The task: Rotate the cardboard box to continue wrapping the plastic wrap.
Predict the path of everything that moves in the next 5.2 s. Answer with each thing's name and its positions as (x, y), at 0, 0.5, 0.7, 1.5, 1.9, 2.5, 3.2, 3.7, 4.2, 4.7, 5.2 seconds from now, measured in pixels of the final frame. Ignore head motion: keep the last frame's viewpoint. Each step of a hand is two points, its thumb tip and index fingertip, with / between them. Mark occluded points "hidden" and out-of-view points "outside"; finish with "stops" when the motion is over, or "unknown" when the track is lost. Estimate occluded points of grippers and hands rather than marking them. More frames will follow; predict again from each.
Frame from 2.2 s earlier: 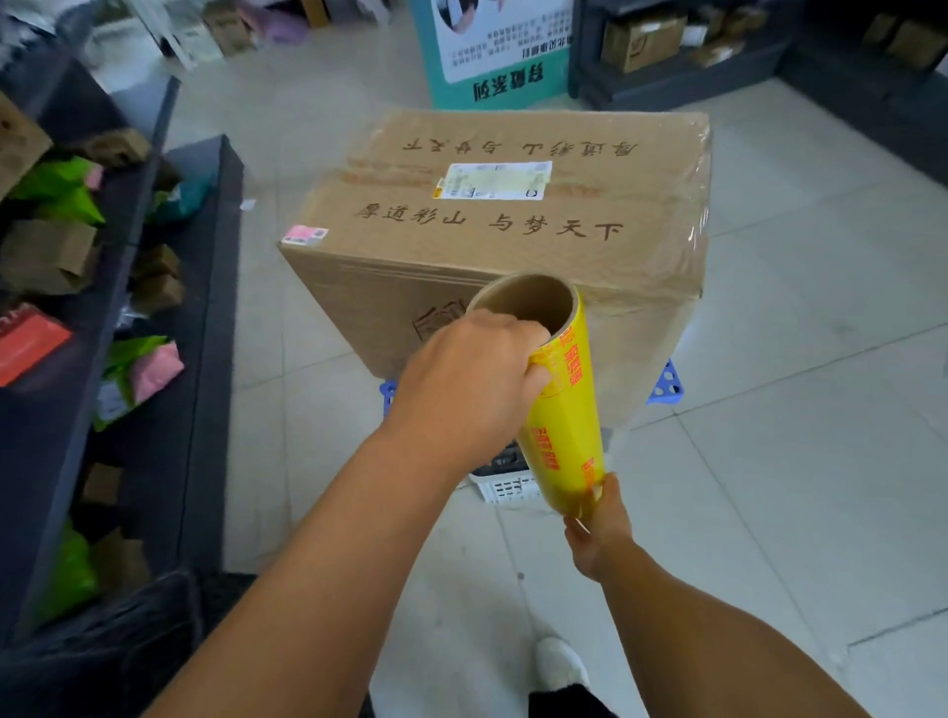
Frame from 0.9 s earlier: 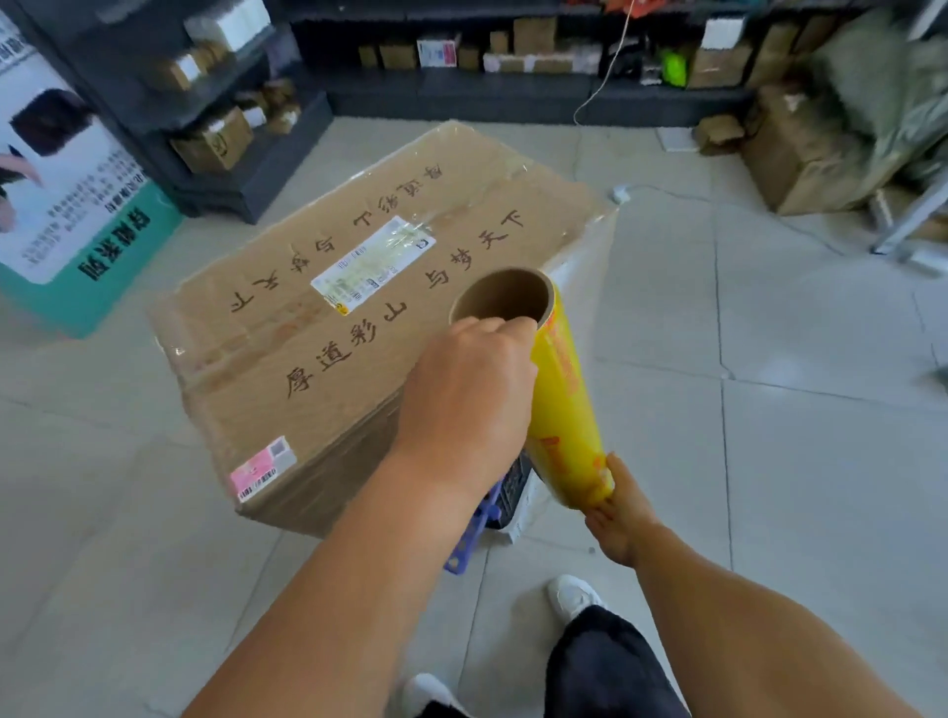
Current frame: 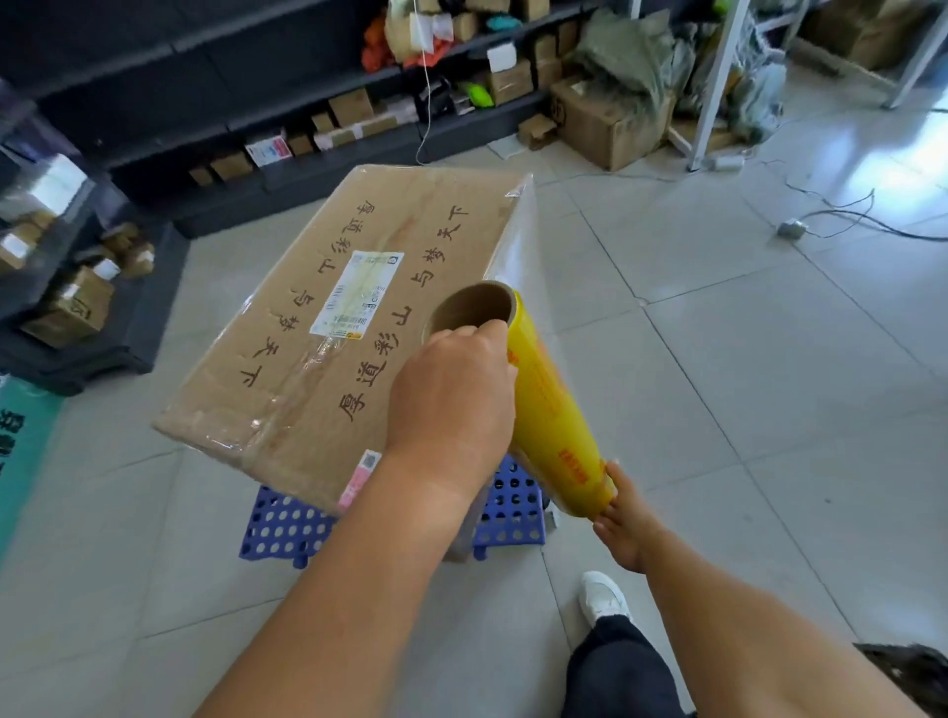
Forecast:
yellow roll of plastic wrap: (542, 403) (516, 467) (537, 492) (489, 602) (420, 643) (398, 603) (325, 616) (241, 625) (158, 564) (158, 473) (197, 416)
left hand: (511, 339)/(500, 338) (454, 440)/(453, 415) (517, 456)/(491, 436) (468, 628)/(417, 599) (353, 685)/(315, 651) outside (135, 709)/(125, 707) (45, 658)/(64, 652) outside/(16, 527) (19, 438)/(54, 416) (82, 359)/(103, 353)
right hand: (602, 463)/(586, 482) (583, 530)/(571, 547) (600, 535)/(586, 553) (589, 615)/(583, 629) (531, 654)/(526, 668) (478, 640)/(449, 653) (397, 669)/(384, 669) (339, 690)/(330, 691) (231, 645)/(254, 638) (216, 552)/(237, 548) (230, 499)/(248, 507)

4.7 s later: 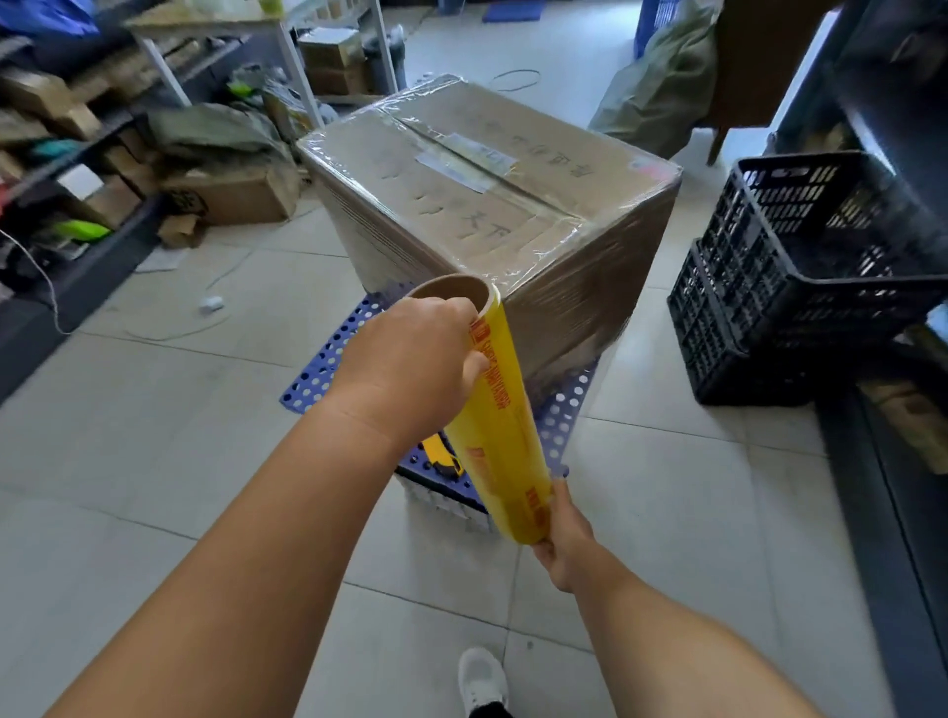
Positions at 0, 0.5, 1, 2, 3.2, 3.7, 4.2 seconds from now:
yellow roll of plastic wrap: (493, 415) (436, 380) (398, 374) (319, 283) (273, 213) (310, 176) (343, 157)
left hand: (491, 338)/(471, 319) (396, 299)/(396, 290) (331, 292)/(347, 278) (238, 191)/(262, 192) (200, 117)/(217, 122) (252, 87)/(272, 92) (290, 64)/(308, 73)
right hand: (557, 472)/(540, 495) (496, 464)/(493, 485) (450, 479)/(446, 493) (349, 379)/(348, 390) (283, 309)/(299, 321) (312, 263)/(325, 276) (337, 239)/(348, 254)

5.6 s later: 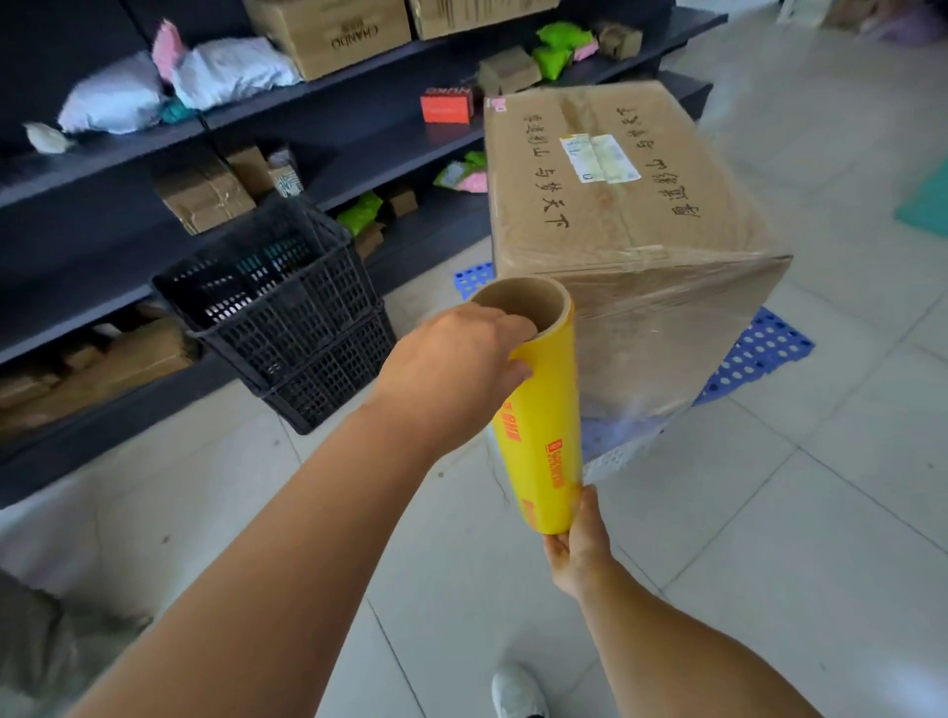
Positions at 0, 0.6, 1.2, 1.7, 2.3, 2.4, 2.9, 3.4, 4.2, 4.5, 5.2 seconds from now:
yellow roll of plastic wrap: (536, 407) (488, 375) (425, 324) (439, 278) (439, 263) (432, 257) (436, 250) (448, 254) (455, 236) (451, 213) (437, 204)
left hand: (531, 350)/(530, 327) (444, 294)/(461, 275) (371, 238)/(390, 225) (385, 198)/(405, 189) (385, 164)/(410, 163) (378, 160)/(401, 159) (388, 145)/(410, 149) (401, 146)/(425, 156) (417, 117)/(437, 133) (430, 97)/(442, 110) (425, 102)/(428, 97)
right hand: (587, 482)/(564, 489) (536, 468)/(524, 477) (459, 430)/(454, 440) (453, 375)/(451, 390) (438, 363)/(437, 382) (431, 353)/(431, 370) (423, 344)/(427, 358) (420, 349)/(423, 360) (419, 312)/(427, 330) (419, 280)/(428, 303) (416, 264)/(426, 281)

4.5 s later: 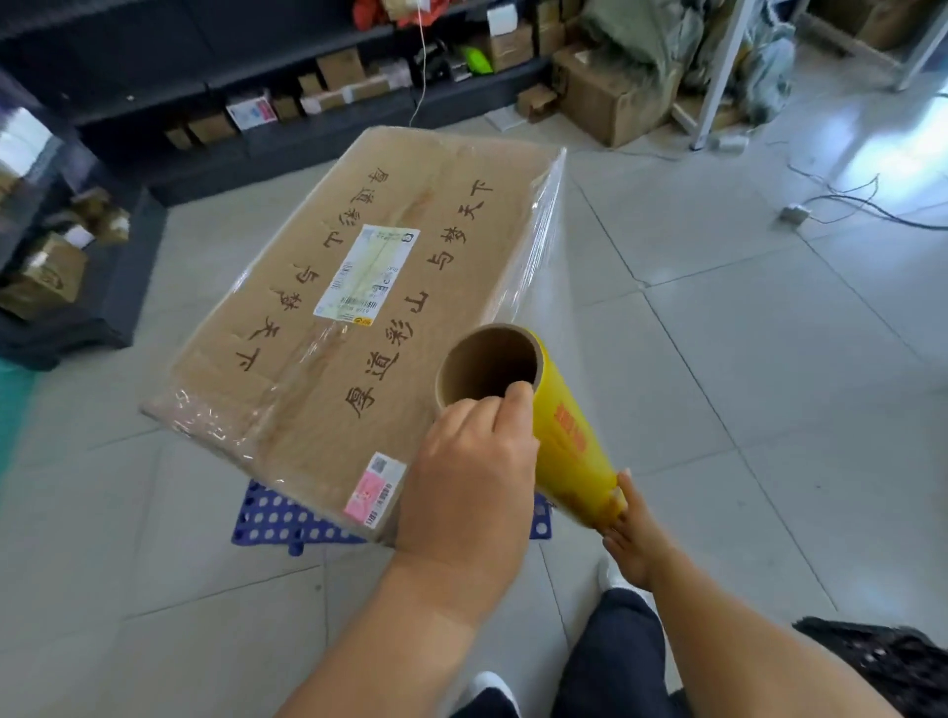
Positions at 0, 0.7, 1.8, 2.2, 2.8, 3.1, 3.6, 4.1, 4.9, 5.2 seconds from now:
yellow roll of plastic wrap: (548, 426) (562, 479) (440, 620) (376, 616) (261, 600) (229, 567) (215, 507) (174, 505) (125, 385) (149, 354)
left hand: (533, 432)/(520, 395) (534, 528)/(532, 473) outside outside (43, 697)/(69, 663) (32, 604)/(57, 572) (34, 504)/(33, 484) outside outside outside/(32, 283)
right hand: (616, 473)/(605, 493) (612, 525)/(598, 547) (522, 649)/(501, 659) (478, 652)/(458, 663) (369, 654)/(358, 660) (336, 648)/(321, 646) (280, 596)/(295, 594) (236, 599)/(257, 589) (177, 475)/(207, 474) (191, 440)/(219, 443)

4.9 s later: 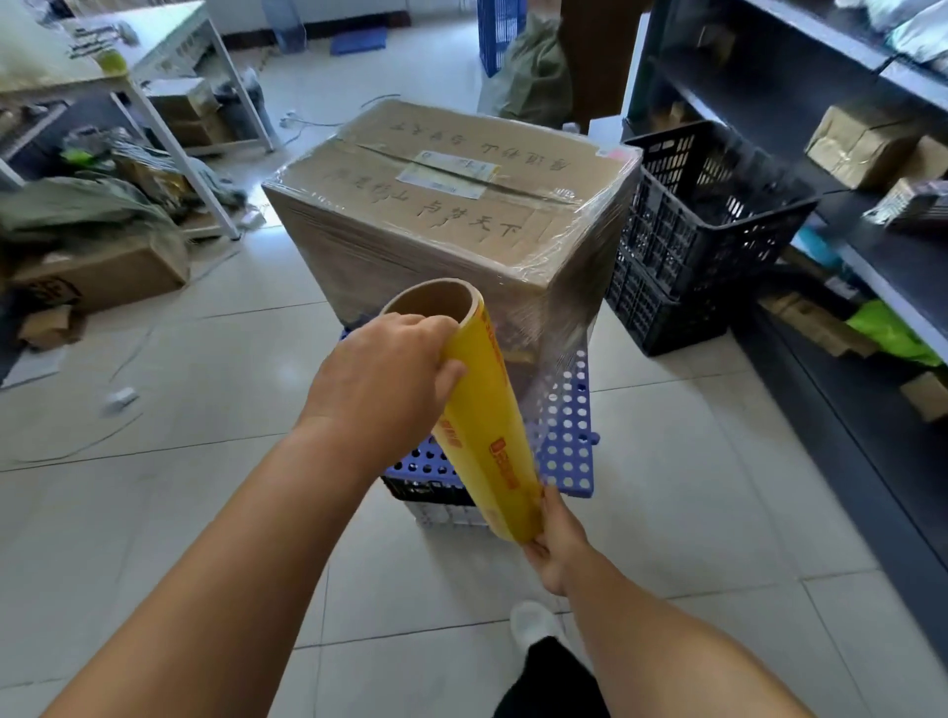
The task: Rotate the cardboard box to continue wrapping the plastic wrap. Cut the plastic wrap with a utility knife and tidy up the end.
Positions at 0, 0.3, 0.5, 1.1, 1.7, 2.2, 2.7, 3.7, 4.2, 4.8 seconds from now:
yellow roll of plastic wrap: (477, 415) (443, 407) (422, 394) (369, 366) (359, 325) (350, 317) (290, 292) (331, 299) (323, 321) (312, 299)
yellow and black utility knife: (475, 453) (475, 453) (475, 453) (475, 453) (475, 453) (475, 453) (475, 453) (455, 441) (433, 449) (370, 385)
left hand: (467, 341)/(459, 313) (408, 338)/(410, 313) (369, 323)/(375, 304) (280, 277)/(301, 268) (254, 245)/(279, 229) (231, 252)/(252, 241) (232, 268)/(249, 261) (287, 285)/(310, 235) (311, 275)/(344, 233) (317, 283)/(336, 282)
right hand: (543, 483)/(530, 496) (501, 480)/(492, 496) (469, 469)/(457, 487) (402, 450)/(399, 466) (370, 408)/(357, 417) (356, 397)/(340, 403) (355, 403)/(330, 410) (446, 446)/(463, 418) (414, 450)/(423, 460) (337, 380)/(351, 381)

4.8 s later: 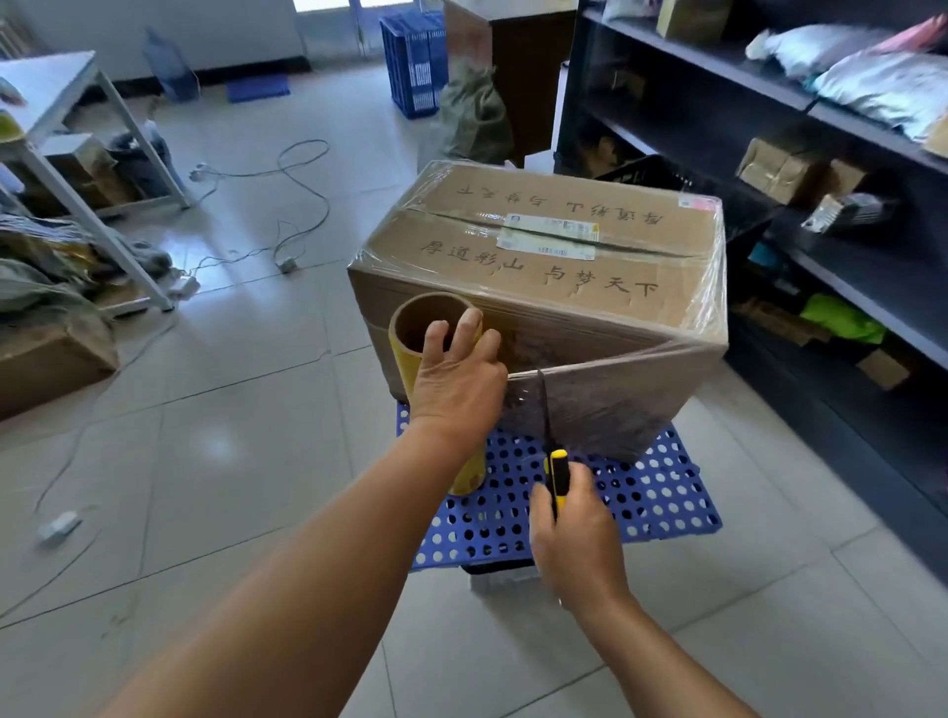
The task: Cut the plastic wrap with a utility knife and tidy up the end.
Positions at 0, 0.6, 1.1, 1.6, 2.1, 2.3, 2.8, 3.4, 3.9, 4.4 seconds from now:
yellow roll of plastic wrap: (437, 388) (438, 386) (452, 381) stops
yellow and black utility knife: (558, 477) (528, 471) (549, 506) (552, 502) (535, 500) (528, 495) (521, 505) (525, 533) (504, 539) (466, 524)
left hand: (491, 377)/(500, 370) (479, 410)/(488, 405) (498, 397)/(495, 390) (493, 490)/(504, 418) (478, 493)/(496, 435) (487, 500)/(501, 438) (479, 516)/(489, 459) (502, 518)/(496, 504) (496, 520)/(497, 490) (526, 491)/(518, 461)
right hand: (534, 481)/(545, 478) (517, 480)/(532, 478) (542, 516)/(564, 498) (544, 512)/(560, 502) (537, 517)/(548, 502) (530, 513)/(541, 500) (522, 522)/(532, 510) (522, 553)/(527, 529) (496, 552)/(509, 501) (570, 494)/(552, 471)

